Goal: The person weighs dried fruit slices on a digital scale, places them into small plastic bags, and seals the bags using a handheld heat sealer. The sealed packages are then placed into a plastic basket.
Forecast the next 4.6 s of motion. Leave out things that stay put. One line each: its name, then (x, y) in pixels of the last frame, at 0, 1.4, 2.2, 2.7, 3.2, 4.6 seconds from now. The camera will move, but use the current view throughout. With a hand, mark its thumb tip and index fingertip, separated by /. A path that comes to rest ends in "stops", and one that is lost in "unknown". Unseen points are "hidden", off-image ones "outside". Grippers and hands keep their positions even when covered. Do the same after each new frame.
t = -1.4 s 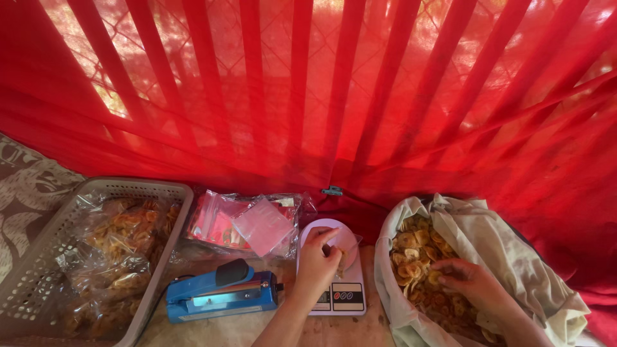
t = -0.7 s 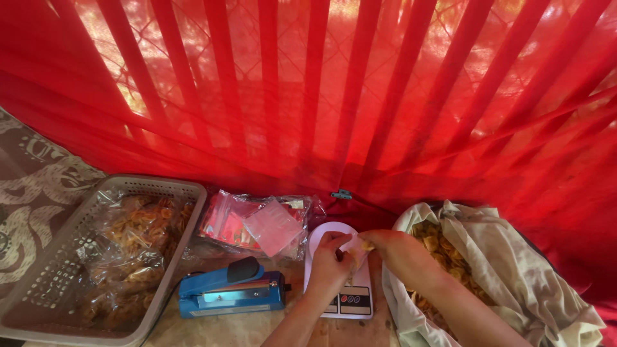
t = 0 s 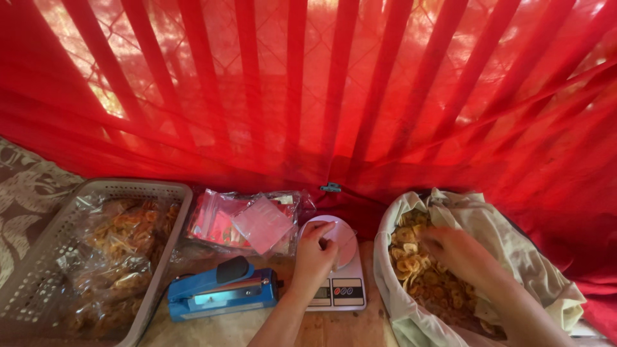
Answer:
small clear plastic bag: (337, 245) (345, 244) (345, 244) (353, 245) (344, 243) (344, 245)
left hand: (332, 241)/(336, 225) (337, 245)/(341, 226) (341, 243)/(344, 224) (346, 245)/(351, 229) (339, 242)/(343, 224) (337, 246)/(342, 228)
right hand: (424, 245)/(420, 237) (434, 260)/(429, 255) (439, 296)/(433, 288) (396, 241)/(389, 230) (443, 260)/(435, 253) (443, 247)/(436, 241)

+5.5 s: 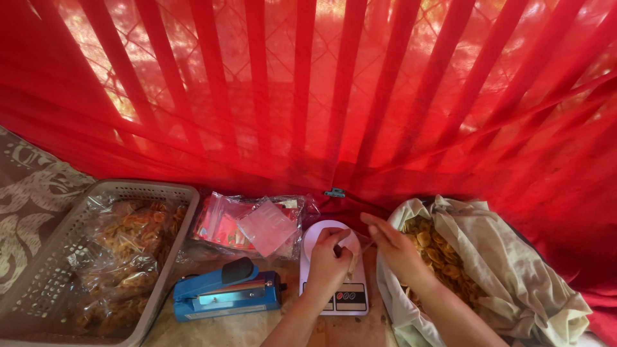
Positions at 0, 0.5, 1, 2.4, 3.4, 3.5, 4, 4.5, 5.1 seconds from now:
small clear plastic bag: (354, 252) (354, 246) (352, 247) (347, 240) (357, 247) (356, 244) (356, 245) (357, 247) (361, 247)
right hand: (372, 229)/(365, 218) (456, 308)/(446, 296) (451, 301)/(457, 295) (470, 307)/(466, 300) (431, 265)/(426, 260) (458, 296)/(442, 289) (462, 322)/(461, 314) (447, 287)/(443, 286) (417, 256)/(418, 255)

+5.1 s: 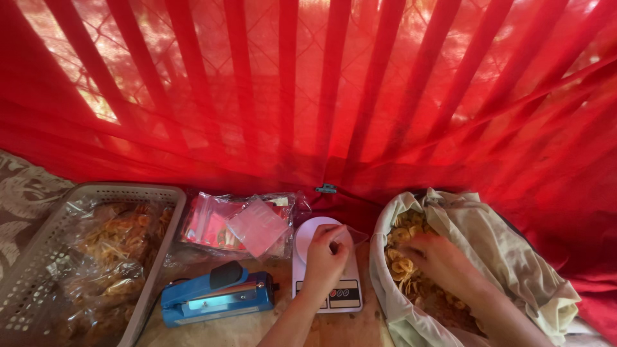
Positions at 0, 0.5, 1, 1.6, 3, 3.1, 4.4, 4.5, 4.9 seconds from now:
dried fruit slice: hidden hidden (421, 263) (361, 237) hidden hidden hidden hidden hidden
right hand: (405, 252)/(406, 251) (443, 307)/(440, 302) (426, 266)/(421, 264) (370, 236)/(365, 225) (411, 275)/(407, 272) (419, 282)/(412, 276) (424, 287)/(418, 280) (425, 289)/(418, 283) (422, 296)/(420, 287)

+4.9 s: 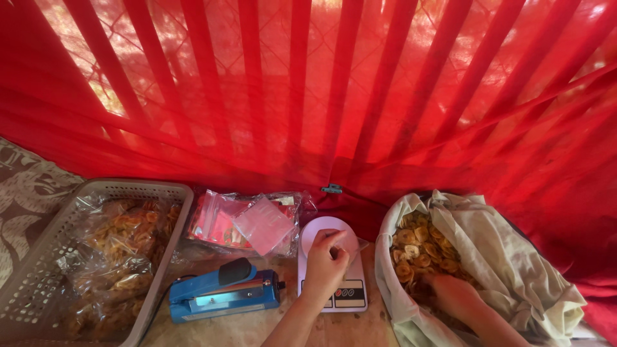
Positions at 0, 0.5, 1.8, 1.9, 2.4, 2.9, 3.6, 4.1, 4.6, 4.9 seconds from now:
small clear plastic bag: (350, 250) (353, 251) (348, 252) (348, 252) (350, 251) (355, 250) (351, 249) (350, 249) (344, 252) (332, 244)
left hand: (343, 251)/(347, 234) (345, 252)/(349, 234) (341, 249)/(344, 231) (340, 248)/(342, 231) (343, 248)/(347, 232) (346, 253)/(351, 238) (344, 249)/(347, 231) (343, 249)/(346, 232) (338, 250)/(342, 233) (327, 245)/(336, 229)
right hand: (428, 300)/(427, 290) (434, 278)/(432, 276) (428, 278)/(427, 274) (432, 266)/(429, 260) (425, 294)/(423, 286) (403, 248)/(400, 244) (418, 264)/(415, 256) (409, 265)/(405, 255) (355, 239)/(347, 230) (343, 239)/(342, 228)

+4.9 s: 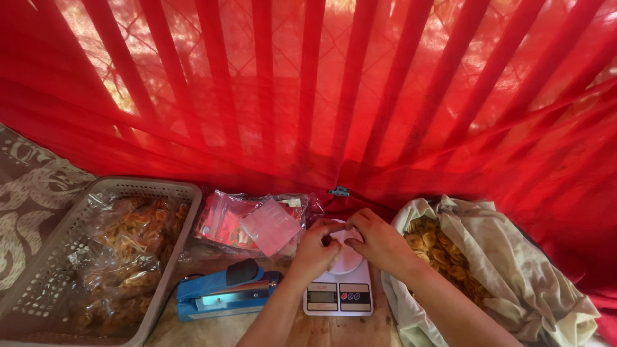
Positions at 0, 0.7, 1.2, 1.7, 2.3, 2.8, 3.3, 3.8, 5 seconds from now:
left hand: (336, 245)/(345, 229) (336, 246)/(346, 246) (324, 247)/(333, 238) (337, 268)/(346, 256) (347, 265)/(347, 257) (330, 260)/(334, 245) (319, 258)/(324, 244) (327, 268)/(336, 259) (321, 244)/(324, 238)
right hand: (352, 240)/(351, 229) (354, 248)/(351, 246) (413, 252)/(404, 239) (437, 265)/(431, 256) (455, 279)/(450, 264) (445, 294)/(445, 289) (352, 261)/(355, 255) (394, 272)/(380, 255) (376, 248)/(366, 236)

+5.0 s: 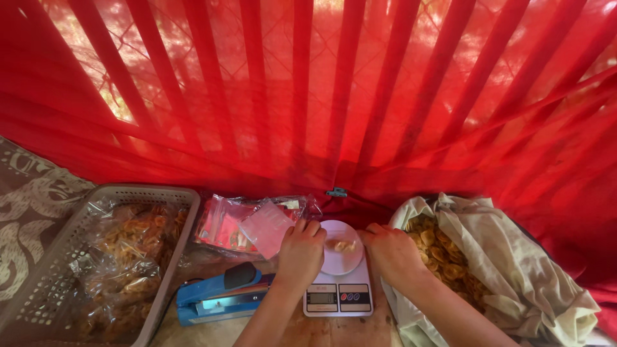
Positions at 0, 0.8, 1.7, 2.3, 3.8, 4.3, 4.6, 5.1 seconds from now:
small clear plastic bag: (338, 245) (335, 243) (338, 239) (352, 269) (329, 210) (334, 217) (337, 226) (340, 235)
left hand: (319, 246)/(321, 240) (323, 283)/(337, 271) (321, 253)/(320, 245) (339, 267)/(327, 262) (311, 213)/(317, 210) (319, 217)/(325, 216) (318, 223)/(324, 221) (315, 224)/(323, 223)
right hand: (373, 248)/(363, 237) (411, 266)/(402, 256) (365, 264)/(359, 251) (364, 262)/(366, 258) (366, 218)/(359, 217) (371, 216)/(361, 207) (361, 217)/(353, 215) (360, 223)/(350, 223)

